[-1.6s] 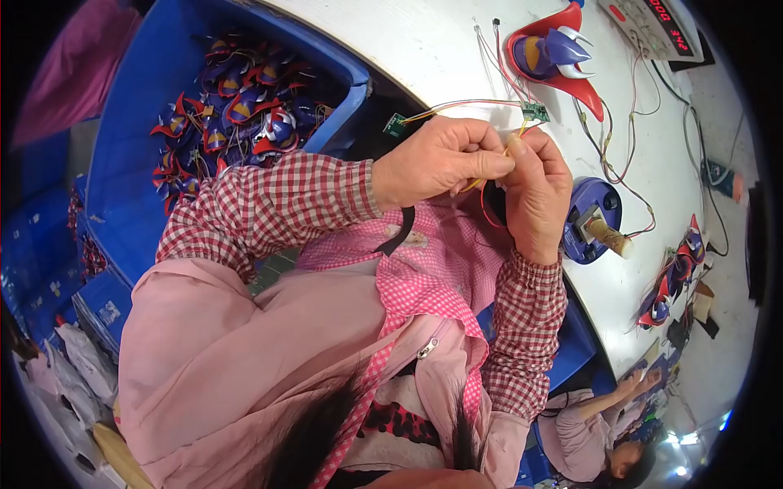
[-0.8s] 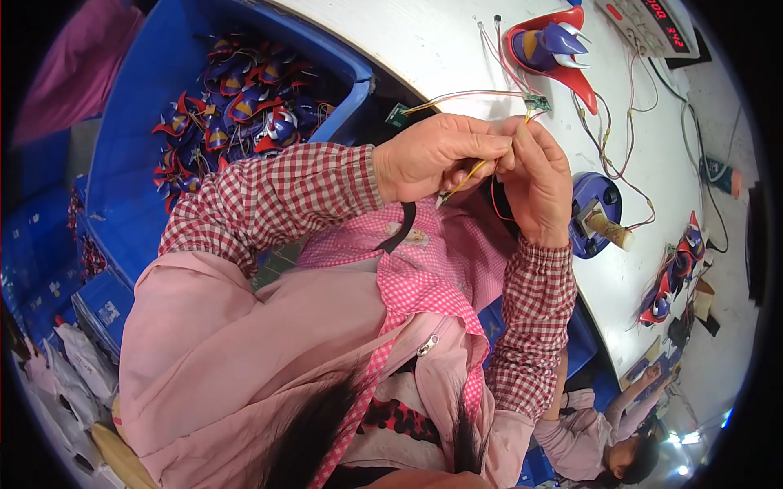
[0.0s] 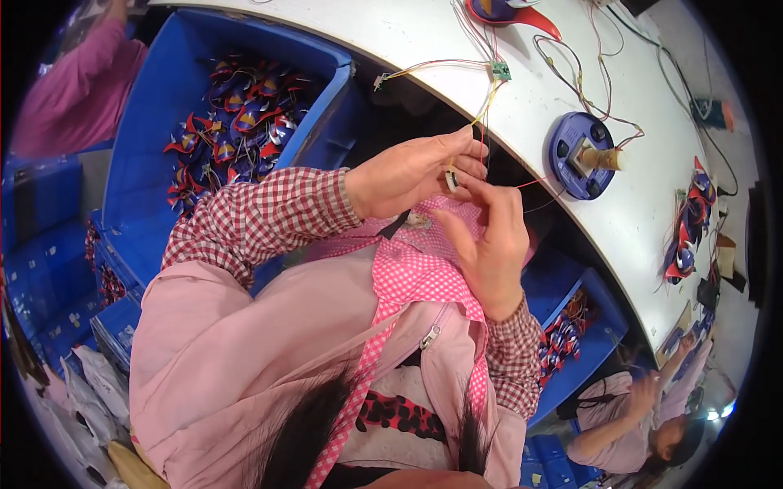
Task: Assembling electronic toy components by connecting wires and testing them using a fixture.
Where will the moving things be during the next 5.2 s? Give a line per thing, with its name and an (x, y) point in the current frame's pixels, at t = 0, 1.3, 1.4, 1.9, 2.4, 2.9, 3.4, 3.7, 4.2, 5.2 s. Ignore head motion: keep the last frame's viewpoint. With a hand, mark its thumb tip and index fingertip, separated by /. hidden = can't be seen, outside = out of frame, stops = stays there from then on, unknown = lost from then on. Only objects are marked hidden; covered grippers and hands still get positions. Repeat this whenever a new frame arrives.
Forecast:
wire harness with green circuit board, switch board and small speaker: (499, 71) (504, 74) (503, 75) (491, 82) (491, 85) (490, 82) (504, 73) (507, 73) (504, 73) (501, 83)
left hand: (462, 133)/(488, 155) (431, 139)/(430, 124) (432, 140)/(433, 129) (497, 73)/(509, 62) (507, 81)/(502, 71) (502, 74)/(500, 63) (452, 147)/(441, 156) (447, 134)/(438, 149) (455, 157)/(448, 165) (506, 76)/(501, 65)
right hand: (456, 207)/(471, 189) (455, 138)/(442, 137) (452, 139)/(440, 142) (437, 152)/(432, 154) (438, 157)/(435, 158) (445, 157)/(437, 161) (466, 149)/(451, 154) (490, 181)/(476, 169) (464, 166)/(452, 159) (468, 162)/(457, 161)

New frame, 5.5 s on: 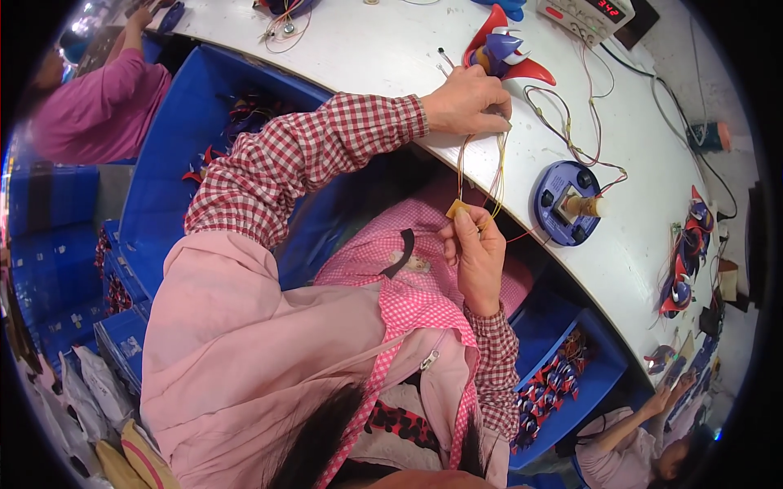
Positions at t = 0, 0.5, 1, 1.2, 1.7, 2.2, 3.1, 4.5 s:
wire harness with green circuit board, switch board and small speaker: (503, 134) (503, 135) (506, 136) (505, 126) (502, 125) (521, 121) (495, 117) (493, 120)
round purple test fixture with taped handle: (568, 203) (568, 203) (568, 203) (568, 203) (568, 203) (568, 203) (613, 217) (596, 200)
left hand: (504, 129)/(500, 117) (504, 129)/(502, 119) (507, 129)/(506, 118) (507, 112)/(510, 96) (508, 77)/(484, 3) unknown

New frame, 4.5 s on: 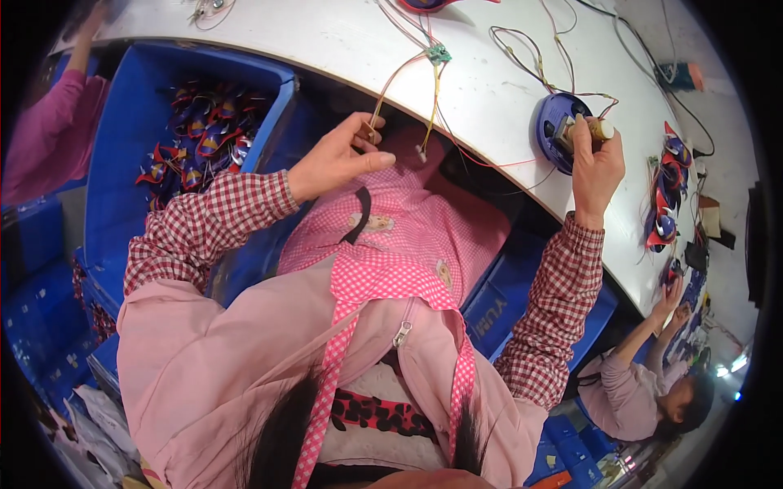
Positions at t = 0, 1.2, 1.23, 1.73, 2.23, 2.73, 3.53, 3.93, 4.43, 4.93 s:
wire harness with green circuit board, switch board and small speaker: (437, 54) (431, 53) (431, 53) (447, 57) (453, 62) (443, 56) (447, 56) (444, 57) (438, 57) (434, 58)
left hand: (385, 162)/(379, 122) (372, 154)/(364, 108) (365, 150)/(352, 103) (365, 148)/(378, 130) (375, 144)/(382, 134) (368, 131)/(378, 131) (375, 139)/(379, 138) (383, 144)/(380, 143) (384, 146)/(380, 148) (382, 147)/(377, 150)
right hand: (581, 118)/(585, 121) (528, 105)/(550, 87) (500, 86)/(517, 66) (463, 53)/(470, 59) (467, 56)/(476, 62) (407, 203)/(421, 194) (402, 169)/(399, 163) (396, 165)/(403, 159) (391, 164)/(399, 157) (390, 162)/(397, 154)

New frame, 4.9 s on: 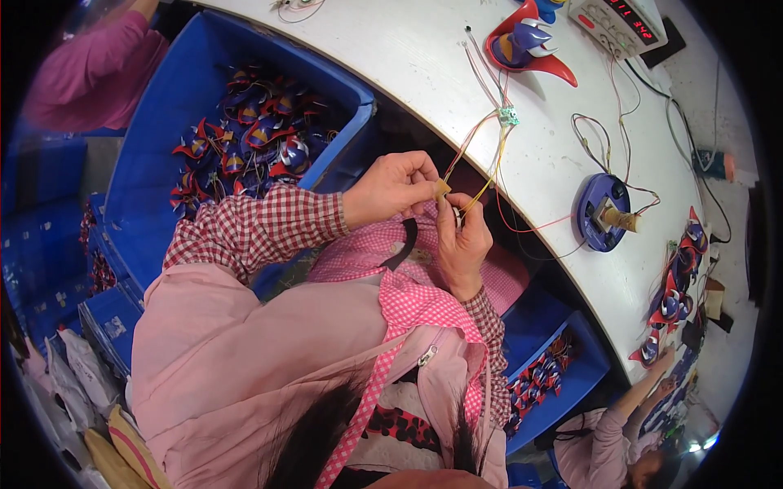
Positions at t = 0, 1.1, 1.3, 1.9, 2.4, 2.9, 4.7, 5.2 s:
wire harness with green circuit board, switch board and small speaker: (507, 116) (509, 117) (510, 119) (510, 108) (529, 87) (534, 88) hidden (533, 90)
left hand: (441, 186)/(435, 187) (438, 167)/(445, 153) (508, 118)/(526, 108) (514, 106)/(513, 96) (536, 82)/(528, 76) (569, 161)/(599, 99) (499, 224)/(497, 137) (482, 167)/(478, 150)
right hand: (443, 201)/(452, 196) (449, 208)/(453, 206) (452, 209)/(457, 207) (470, 220)/(470, 209) (518, 202)/(505, 185) (526, 197)/(508, 185) unknown

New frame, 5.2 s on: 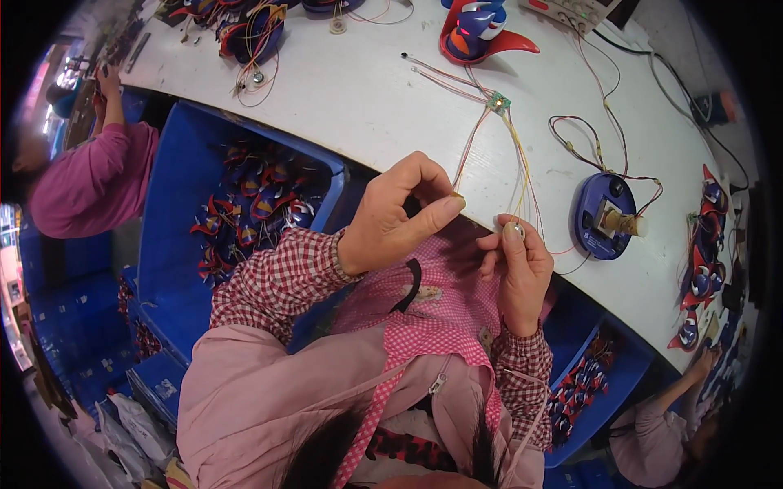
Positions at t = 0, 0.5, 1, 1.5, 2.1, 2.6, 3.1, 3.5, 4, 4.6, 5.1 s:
wire harness with green circuit board, switch board and small speaker: (498, 104) (499, 104) (495, 99) (487, 102) (487, 102) (487, 102) (487, 102) (487, 102) (498, 128) (510, 133) (508, 138)
round purple test fixture with taped handle: (606, 216) (606, 216) (606, 216) (604, 215) (633, 222) (640, 219) (626, 229) (617, 225) (605, 245) stops
left hand: (452, 209)/(445, 193) (457, 197)/(450, 181) (471, 170)/(478, 148) (511, 188)/(518, 166) (565, 210)/(563, 196) (593, 260)/(591, 245) (556, 252)/(550, 232) (538, 227)/(537, 207) (500, 123)/(505, 108) (515, 127)/(511, 120) (511, 132)/(513, 122)
right hand: (514, 227)/(498, 217) (516, 228)/(500, 219) (497, 239)/(496, 220) (627, 212)/(633, 204) (668, 223)/(658, 214) (663, 221)/(655, 214) (668, 230)/(655, 222) (637, 220)/(638, 220) (553, 300)/(574, 283) (477, 251)/(476, 245) (499, 255)/(490, 252)

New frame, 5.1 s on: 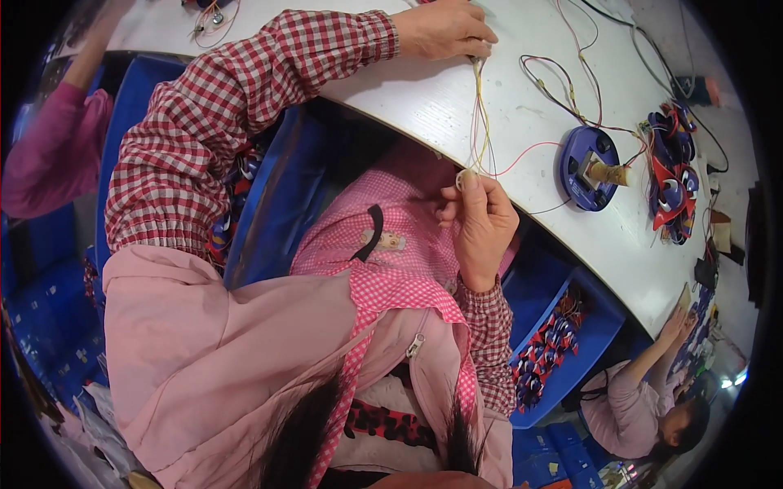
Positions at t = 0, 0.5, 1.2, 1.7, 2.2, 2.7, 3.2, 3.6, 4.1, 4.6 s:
left hand: (479, 51)/(481, 45) (392, 90)/(388, 72) (410, 102)/(407, 91) (407, 109)/(420, 95) (408, 116)/(419, 105) (413, 46)/outside outside outside outside (427, 138)/(415, 111)
right hand: (469, 178)/(458, 177) (483, 170)/(471, 172) (507, 175)/(494, 181) unknown

